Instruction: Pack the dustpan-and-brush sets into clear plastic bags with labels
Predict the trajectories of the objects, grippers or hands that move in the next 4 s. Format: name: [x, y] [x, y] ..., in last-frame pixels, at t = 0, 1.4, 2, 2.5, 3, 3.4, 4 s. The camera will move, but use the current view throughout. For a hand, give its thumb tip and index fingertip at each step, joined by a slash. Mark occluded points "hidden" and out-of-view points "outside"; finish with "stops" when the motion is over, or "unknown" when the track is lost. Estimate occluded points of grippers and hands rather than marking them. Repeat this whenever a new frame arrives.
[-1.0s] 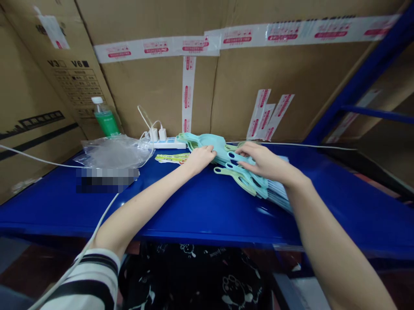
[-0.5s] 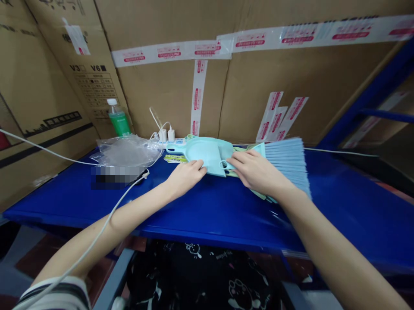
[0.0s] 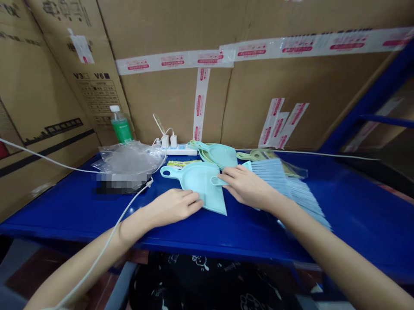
light blue dustpan: [202, 185] [213, 205] stops
light blue hand brush: [254, 178] [212, 192] [210, 193] stops
left hand: [195, 200]/[197, 203] [177, 179]/[176, 181] [151, 201]/[153, 193] [154, 198]/[155, 186] [169, 186]/[169, 179] [170, 182]/[177, 183] [176, 185]/[181, 187]
right hand: [223, 182]/[218, 183] [188, 196]/[179, 187] [186, 196]/[177, 188] [185, 197]/[178, 187] [182, 203]/[175, 186] [179, 203]/[174, 183] [183, 203]/[176, 184]

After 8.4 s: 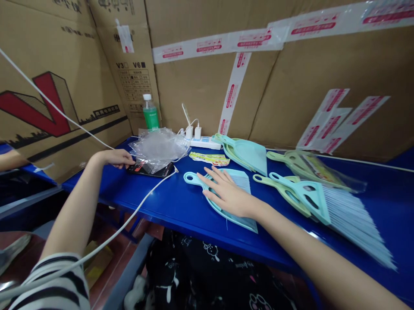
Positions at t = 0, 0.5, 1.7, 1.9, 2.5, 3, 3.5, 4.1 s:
light blue dustpan: [228, 201] [228, 201] [228, 201] [228, 201] [228, 200] [221, 196] stops
light blue hand brush: [226, 193] [226, 193] [226, 193] [226, 193] [224, 194] [218, 190] stops

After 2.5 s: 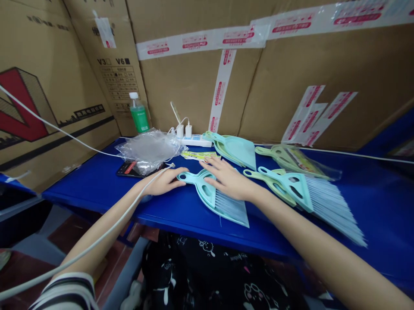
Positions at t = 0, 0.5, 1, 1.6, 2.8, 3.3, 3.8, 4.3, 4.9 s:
light blue hand brush: [216, 192] [209, 188] [210, 188] [210, 188] [209, 186] [211, 187] stops
yellow paper label: hidden hidden hidden [200, 157] [222, 190] [226, 191] stops
clear plastic bag: hidden hidden hidden hidden hidden hidden hidden [152, 148] [166, 152]
left hand: [185, 183]/[189, 175] [179, 183]/[182, 180] [177, 170]/[178, 171] [179, 172]/[182, 166] [189, 178]/[193, 177] [190, 178]/[196, 176] [182, 167]/[186, 161] [159, 160]/[161, 157] [165, 163]/[173, 167]
right hand: [201, 179]/[194, 165] [209, 161]/[211, 166] [214, 154]/[213, 158] [217, 158]/[213, 163] [220, 206]/[209, 175] [221, 206]/[214, 176] [218, 196]/[212, 175] [215, 195]/[210, 175] [210, 192]/[202, 175]

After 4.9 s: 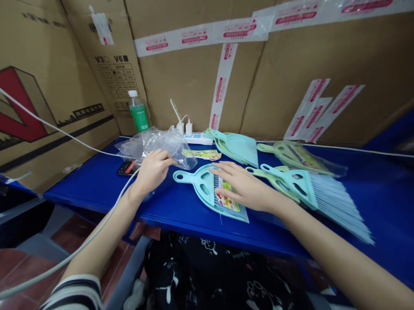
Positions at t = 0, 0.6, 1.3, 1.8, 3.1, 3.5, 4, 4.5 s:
light blue dustpan: [219, 192] [211, 190] [237, 191] [238, 195] [232, 192] [231, 194] [227, 192] [228, 193]
light blue hand brush: [213, 187] [208, 184] [234, 183] [234, 189] [229, 187] [227, 188] stops
yellow paper label: [228, 190] [225, 182] [252, 198] [250, 183] [243, 182] [245, 183] [250, 196] [243, 192]
clear plastic bag: [167, 151] [165, 156] [179, 171] [178, 168] [180, 175] [183, 173] [188, 176] [187, 177]
left hand: [165, 161]/[175, 165] [162, 167]/[168, 176] [166, 182]/[174, 192] [190, 185]/[185, 181] [184, 175]/[192, 169] [187, 174]/[196, 167] [190, 172]/[195, 165] [188, 177]/[196, 175]
right hand: [212, 190]/[204, 173] [184, 184]/[186, 173] [204, 172]/[207, 172] [205, 179]/[202, 176] [198, 180]/[198, 176] [197, 178]/[199, 175] [217, 178]/[212, 165] [235, 200]/[224, 166]

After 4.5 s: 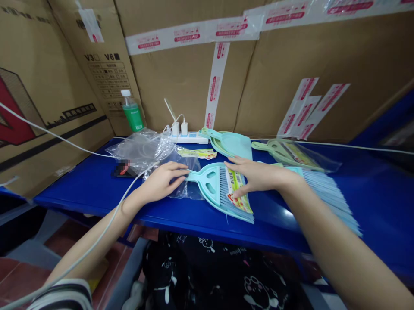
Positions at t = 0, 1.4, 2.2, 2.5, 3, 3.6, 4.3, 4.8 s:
light blue dustpan: [223, 191] [219, 180] [222, 179] [220, 182] [221, 181] [215, 187] [215, 188] [214, 179]
light blue hand brush: [219, 186] [216, 175] [218, 174] [216, 177] [217, 175] [211, 182] [211, 184] [210, 175]
yellow paper label: [238, 189] [230, 177] [232, 177] [231, 181] [233, 178] [228, 186] [228, 189] [229, 179]
clear plastic bag: [183, 177] [187, 178] [185, 176] [188, 180] [188, 178] [193, 186] [194, 189] [197, 185]
left hand: [184, 177]/[191, 174] [191, 188]/[198, 171] [163, 164]/[172, 153] [163, 167]/[175, 154] [161, 171]/[171, 155] [172, 171]/[177, 156] [177, 170]/[179, 156] [175, 168]/[177, 154]
right hand: [230, 198]/[220, 165] [231, 153]/[227, 163] [234, 152]/[235, 163] [229, 154]/[231, 164] [232, 153]/[237, 161] [222, 158]/[230, 166] [222, 149]/[215, 159] [230, 142]/[211, 156]

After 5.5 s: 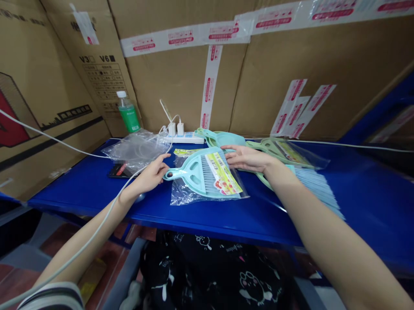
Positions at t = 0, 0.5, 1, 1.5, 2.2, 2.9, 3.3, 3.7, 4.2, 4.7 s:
light blue dustpan: [206, 176] [206, 184] [205, 184] [205, 184] [207, 184] [202, 179] [203, 179] [206, 179] stops
yellow paper label: [222, 173] [222, 183] [221, 185] [221, 184] [221, 185] [202, 190] [199, 190] [203, 188] [205, 184] [203, 182]
clear plastic bag: [208, 182] [217, 187] [215, 187] [215, 187] [215, 187] [203, 190] [201, 190] [202, 189] [204, 186] [207, 185]
left hand: [168, 169]/[172, 157] [168, 170]/[175, 162] [167, 167]/[174, 164] [168, 166]/[175, 167] [186, 186]/[189, 181] [181, 180]/[189, 172] [184, 179]/[191, 173] [188, 197]/[192, 199] [183, 185]/[192, 194] [186, 188]/[197, 189]
right hand: [224, 164]/[216, 150] [233, 176]/[215, 159] [234, 171]/[224, 163] [229, 177]/[227, 173] [222, 168]/[208, 163] [237, 188]/[235, 187] [215, 176]/[226, 178] [217, 164]/[213, 163] [225, 165]/[225, 171] [210, 191]/[213, 191]

